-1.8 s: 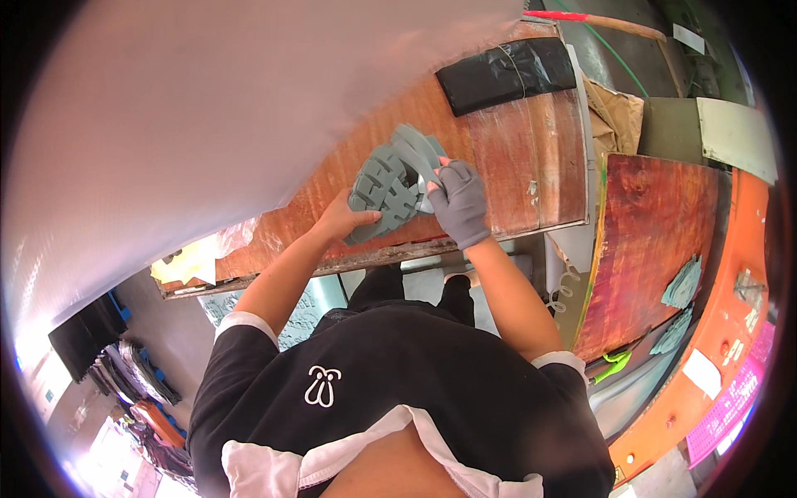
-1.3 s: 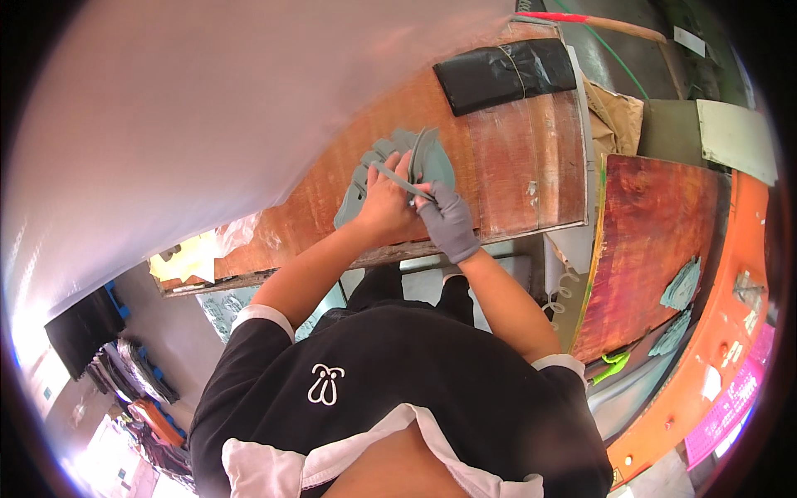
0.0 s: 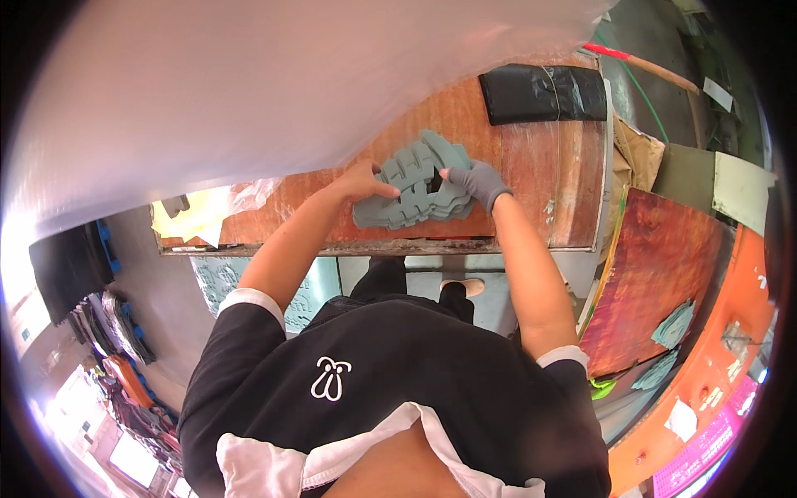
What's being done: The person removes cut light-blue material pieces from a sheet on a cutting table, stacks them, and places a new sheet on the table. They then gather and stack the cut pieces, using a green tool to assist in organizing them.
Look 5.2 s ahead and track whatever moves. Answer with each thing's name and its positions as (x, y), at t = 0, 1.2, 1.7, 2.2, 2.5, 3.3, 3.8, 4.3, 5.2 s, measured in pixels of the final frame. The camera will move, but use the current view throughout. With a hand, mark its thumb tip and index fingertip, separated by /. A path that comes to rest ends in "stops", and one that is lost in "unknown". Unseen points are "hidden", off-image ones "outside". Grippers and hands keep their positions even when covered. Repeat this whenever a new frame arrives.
stack of grey-blue cut shoe uppers: (415, 184) (437, 194) (434, 193) (451, 168) (418, 174) (419, 171) (414, 174) (418, 170) (423, 172)
left hand: (394, 194)/(383, 174) (399, 208)/(409, 165) (395, 198)/(409, 155) (410, 189)/(407, 148) (403, 189)/(401, 184) (376, 203)/(374, 184) (353, 191)/(371, 180) (368, 192)/(386, 183) (412, 191)/(387, 172)
right hand: (443, 173)/(451, 167) (450, 225)/(469, 186) (448, 214)/(465, 179) (471, 191)/(482, 158) (443, 157)/(456, 138) (396, 225)/(394, 232) (395, 224)/(395, 218) (391, 227)/(392, 218) (449, 157)/(452, 145)

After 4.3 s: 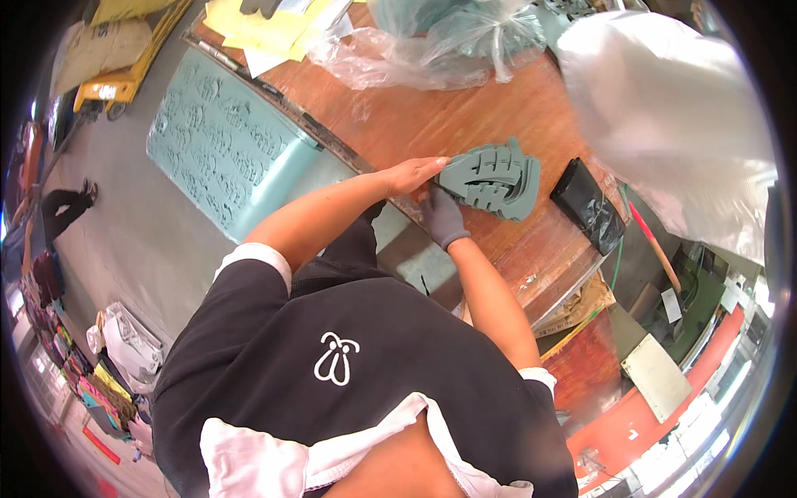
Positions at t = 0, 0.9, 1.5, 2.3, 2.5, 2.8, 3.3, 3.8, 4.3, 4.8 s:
stack of grey-blue cut shoe uppers: (491, 181) (480, 183) (477, 167) (488, 167) (485, 167) (491, 170) (483, 172) (472, 173) (478, 175) (471, 173)
left hand: (441, 159)/(446, 164) (460, 188)/(448, 156) (465, 176)/(443, 151) (477, 117)/(483, 115) (481, 122)/(486, 121) (496, 135)/(509, 122) (494, 145)/(507, 137) (489, 135)/(501, 135) (498, 135)/(509, 136) (504, 98)/(500, 103)
right hand: (423, 199)/(424, 193) (506, 191)/(506, 183) (510, 159)/(515, 150) (495, 195)/(520, 186) (499, 190)/(523, 183) (491, 214)/(517, 202) (495, 201)/(520, 188) (502, 177)/(521, 167) (493, 202)/(517, 188) (508, 166)/(529, 162)

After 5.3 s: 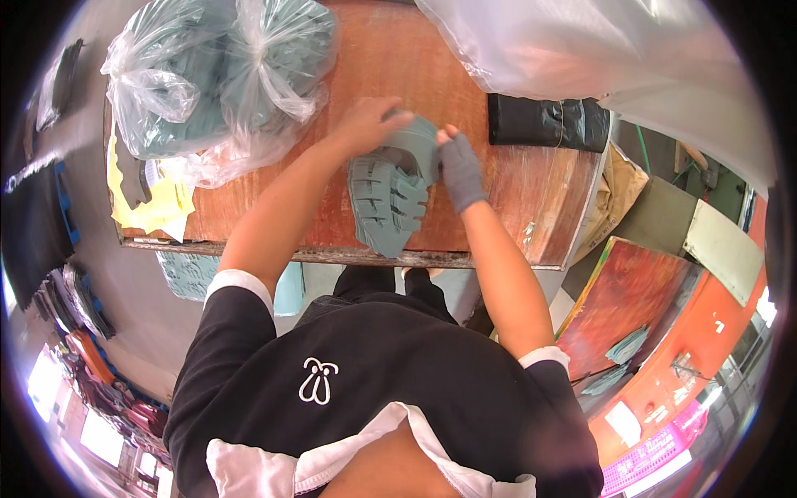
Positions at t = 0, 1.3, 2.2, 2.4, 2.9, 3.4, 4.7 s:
stack of grey-blue cut shoe uppers: (392, 184) (382, 173) (406, 159) (408, 159) (394, 180) (383, 171) hidden
left hand: (407, 125)/(397, 97) (348, 202)/(351, 183) (378, 228)/(363, 208) (344, 156)/(346, 146) (359, 118)/(359, 103) (380, 139)/(383, 109) (630, 333)/(627, 306)
right hand: (440, 136)/(449, 131) (407, 212)/(385, 201) (443, 198)/(421, 203) (463, 151)/(439, 155) (449, 143)/(432, 145) (445, 166)/(423, 163) (598, 373)/(589, 372)

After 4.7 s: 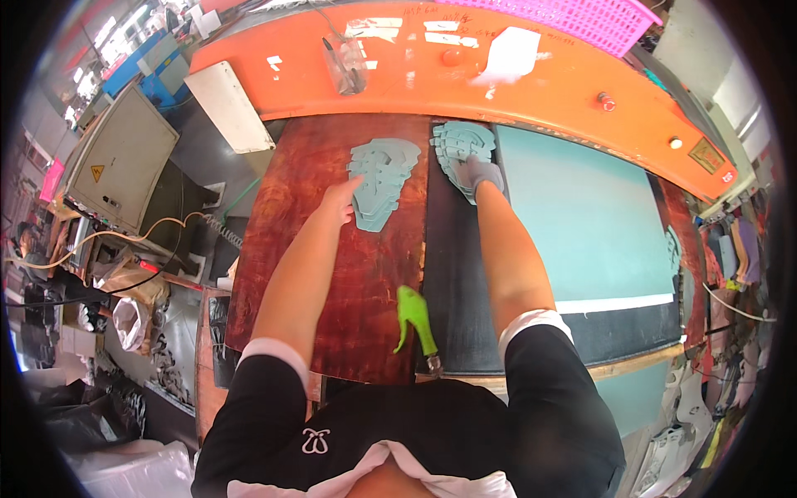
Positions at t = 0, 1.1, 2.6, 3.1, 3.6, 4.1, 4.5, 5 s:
stack of light-blue cut shoe uppers: (381, 179) (381, 179) (381, 179) (400, 177) (368, 208) (315, 295) (321, 324) (321, 300)
stack of light-blue cut shoe uppers: (462, 152) (462, 152) (462, 152) (461, 160) (456, 181) (360, 242) (293, 306) (301, 308)
green air blow gun: (413, 317) (379, 357) hidden hidden hidden hidden (251, 329) (251, 329)
left hand: (365, 182)/(353, 192) (227, 344)/(222, 338) (377, 172)/(369, 181) (396, 182)/(377, 181) (352, 208)/(355, 205) (287, 308)/(277, 295) (284, 319)/(299, 316) (310, 316)/(316, 310)
right hand: (472, 162)/(483, 169) (370, 383)/(375, 368) (472, 171)/(479, 180) (460, 175)/(469, 175) (464, 185)/(465, 183) (397, 233)/(392, 213) (312, 308)/(320, 292) (355, 287)/(367, 285)

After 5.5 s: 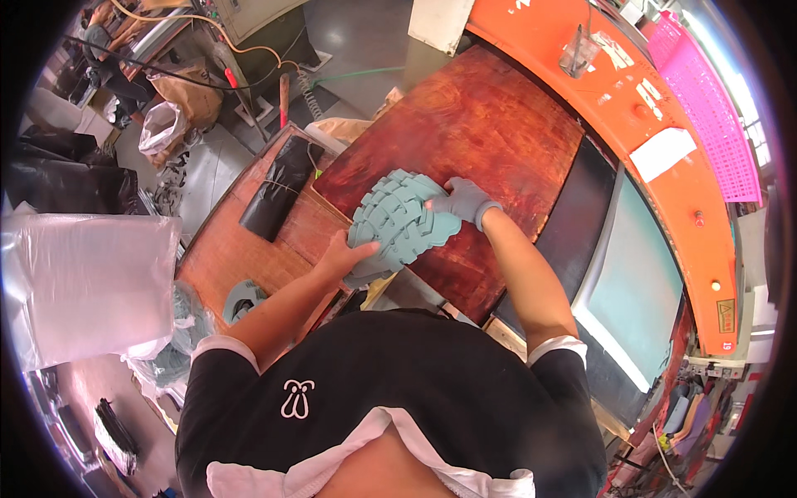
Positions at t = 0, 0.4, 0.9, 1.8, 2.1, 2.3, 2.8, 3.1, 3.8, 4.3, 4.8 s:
stack of light-blue cut shoe uppers: (398, 229) (408, 228) (447, 232) (454, 210) (434, 215) (364, 241) (343, 242) (321, 240) (449, 164) (489, 217) (480, 221)
stack of light-blue cut shoe uppers: (401, 223) (410, 222) (447, 240) (454, 213) (434, 216) (362, 238) (340, 239) (319, 236) (446, 156) (490, 214) (481, 222)
green air blow gun: (325, 188) (325, 188) (325, 188) (325, 188) (325, 188) (325, 188) (325, 188) (325, 188) (448, 343) (509, 351) (498, 341)
left hand: (374, 246)/(366, 234) (381, 251)/(375, 226) (400, 241)/(422, 206) (415, 229)/(428, 169) (404, 233)/(408, 201) (337, 254)/(356, 237) (311, 262)/(326, 246) (285, 258)/(302, 241) (400, 167)/(422, 143) (461, 200)/(467, 212) (449, 199)/(465, 206)
right hand: (427, 206)/(444, 194) (434, 214)/(434, 198) (473, 268)/(491, 228) (476, 235)/(486, 205) (482, 195)/(476, 183) (429, 213)/(438, 194) (342, 264)/(345, 258) (329, 216)/(330, 223) (430, 350)/(433, 335) (490, 348)/(500, 352) (490, 344)/(502, 339)

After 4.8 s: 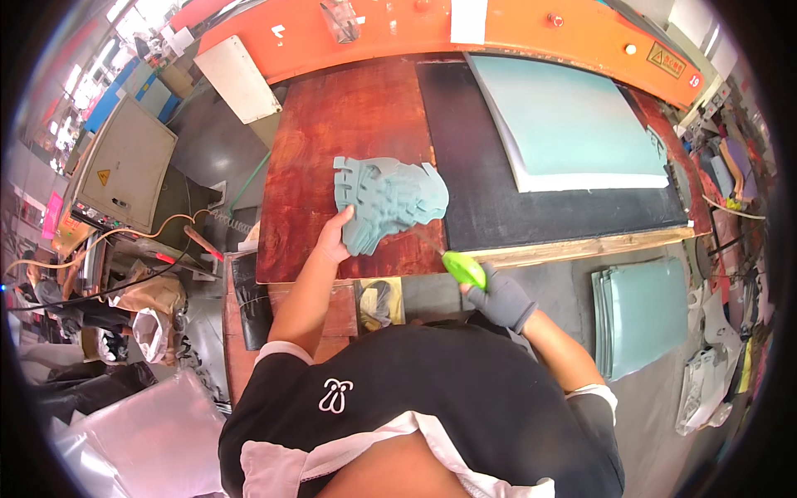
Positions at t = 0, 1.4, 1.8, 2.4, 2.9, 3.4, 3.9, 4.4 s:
stack of light-blue cut shoe uppers: (386, 200) (298, 201) (283, 207) (267, 189) (304, 176) (320, 138) (322, 156) (325, 150)
stack of light-blue cut shoe uppers: (386, 200) (298, 201) (283, 207) (267, 189) (304, 176) (320, 138) (322, 156) (325, 150)
green air blow gun: (464, 270) (426, 263) (437, 242) (420, 217) (534, 236) (540, 270) (605, 309) (642, 319)
left hand: (346, 208)/(365, 201) (274, 225)/(294, 200) (262, 216)/(274, 194) (226, 187)/(255, 172) (243, 179)/(275, 147) (284, 119)/(284, 108) (281, 121)/(302, 126) (278, 121)/(299, 122)
right hand: (470, 278)/(483, 266) (433, 267)/(445, 252) (435, 263)/(449, 253) (411, 258)/(425, 244) (523, 257)/(535, 252) (527, 289)/(534, 289) (592, 315)/(584, 318) (618, 311)/(611, 316)

